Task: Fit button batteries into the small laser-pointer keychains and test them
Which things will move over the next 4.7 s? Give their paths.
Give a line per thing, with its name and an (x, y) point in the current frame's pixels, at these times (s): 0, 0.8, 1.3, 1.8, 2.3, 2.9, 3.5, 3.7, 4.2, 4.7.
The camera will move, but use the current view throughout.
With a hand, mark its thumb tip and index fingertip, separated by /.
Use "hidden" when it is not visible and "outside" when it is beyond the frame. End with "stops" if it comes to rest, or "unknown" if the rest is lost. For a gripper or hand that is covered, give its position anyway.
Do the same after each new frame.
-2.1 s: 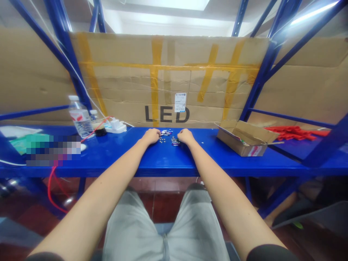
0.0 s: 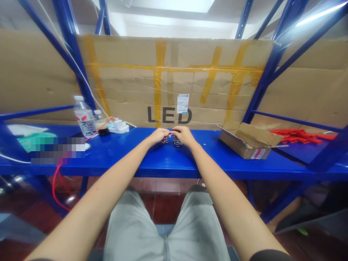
left hand: (172, 131)/(169, 137) (166, 129)/(167, 130) (165, 136)/(166, 138) (165, 139)/(166, 142) (161, 139)/(163, 141) (157, 122)/(157, 126) (146, 138)/(142, 136) (149, 132)/(144, 134) (167, 132)/(171, 129) (168, 129)/(170, 130)

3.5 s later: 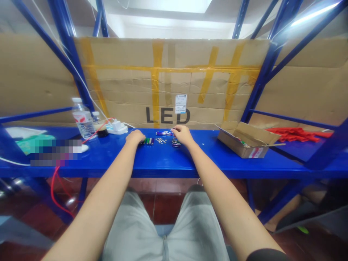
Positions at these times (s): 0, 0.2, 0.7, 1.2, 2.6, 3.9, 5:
small metallic laser-pointer keychain: (172, 130) (171, 130) (168, 131) (168, 130) (170, 131) (181, 139) hidden
left hand: (144, 139)/(141, 137) (148, 133)/(142, 135) (165, 133)/(169, 129) (166, 130)/(168, 130) (168, 131)/(170, 132) (168, 138)/(170, 138) (159, 136)/(161, 138)
right hand: (172, 129)/(172, 133) (171, 130)/(172, 134) (168, 133)/(170, 133) (168, 133)/(169, 132) (171, 132)/(169, 134) (183, 137)/(183, 135) (183, 138)/(179, 137)

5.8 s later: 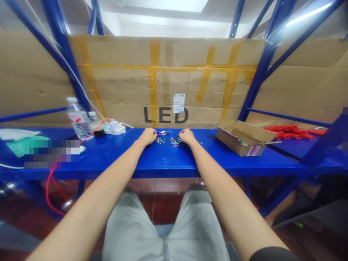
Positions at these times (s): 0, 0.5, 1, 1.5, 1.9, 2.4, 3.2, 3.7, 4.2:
blue laser-pointer keychain: (159, 134) (163, 125) (167, 128) (167, 131) (167, 130) (167, 131) (172, 128) stops
left hand: (156, 134)/(157, 137) (159, 123)/(159, 124) (165, 128)/(163, 127) (168, 134)/(169, 132) (165, 130)/(167, 130) (164, 129)/(164, 132) (159, 125)/(161, 125) (158, 128)/(161, 125) (153, 132)/(157, 132)
right hand: (181, 137)/(178, 137) (169, 131)/(169, 127) (169, 130)/(170, 129) (170, 134)/(169, 131) (170, 131)/(167, 131) (173, 129)/(168, 130) stops

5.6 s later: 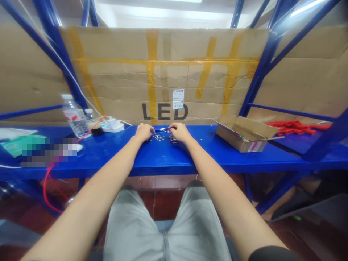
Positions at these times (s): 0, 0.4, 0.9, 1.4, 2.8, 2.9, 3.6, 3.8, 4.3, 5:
left hand: (149, 135)/(154, 133) (152, 125)/(155, 126) (140, 134)/(136, 131) (153, 135)/(143, 133) (167, 130)/(163, 125) (166, 128)/(162, 125) (165, 128)/(166, 127) (165, 128)/(165, 127) (166, 130)/(166, 129) (163, 129)/(165, 126)
right hand: (172, 129)/(167, 129) (172, 129)/(168, 128) (172, 129)/(168, 129) (172, 129)/(167, 129) (168, 128)/(167, 126) (167, 129)/(165, 128) (166, 130)/(162, 129) (165, 129)/(162, 130) (166, 129)/(164, 132) (169, 128)/(168, 127)

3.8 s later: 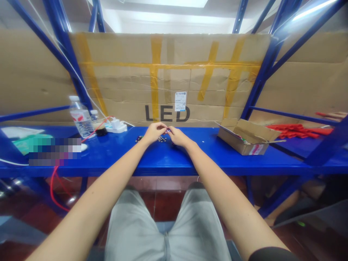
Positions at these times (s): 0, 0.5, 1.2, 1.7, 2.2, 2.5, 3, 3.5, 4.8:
blue laser-pointer keychain: (168, 129) (169, 130) (171, 128) (176, 129) hidden hidden hidden hidden hidden
left hand: (167, 129)/(167, 128) (168, 131)/(168, 131) (165, 130)/(168, 128) (160, 129)/(158, 130) (172, 138)/(172, 140) (165, 130)/(165, 132) (160, 130)/(160, 131) (159, 128)/(156, 133) (158, 126)/(156, 136)
right hand: (167, 131)/(164, 131) (168, 131)/(167, 133) (171, 130)/(170, 129) (176, 130)/(174, 129) (178, 134)/(178, 133) (184, 134)/(185, 135) (184, 136)/(188, 135) (184, 135)/(187, 134) (180, 134)/(183, 134)

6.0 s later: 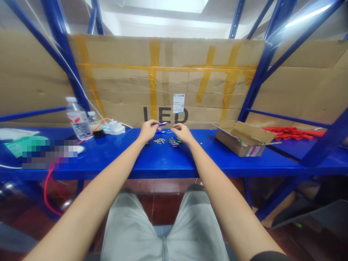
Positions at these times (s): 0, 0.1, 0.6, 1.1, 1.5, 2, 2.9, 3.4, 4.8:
blue laser-pointer keychain with silver tip: (162, 124) (165, 124) (165, 130) (166, 132) (166, 132) (166, 131) (172, 129) stops
left hand: (156, 125)/(158, 124) (159, 125)/(162, 123) (166, 132)/(165, 129) (164, 130)/(165, 135) (166, 130)/(166, 134) (165, 132)/(165, 134) (153, 124)/(153, 123) (153, 137)/(155, 139) (148, 128)/(147, 127)

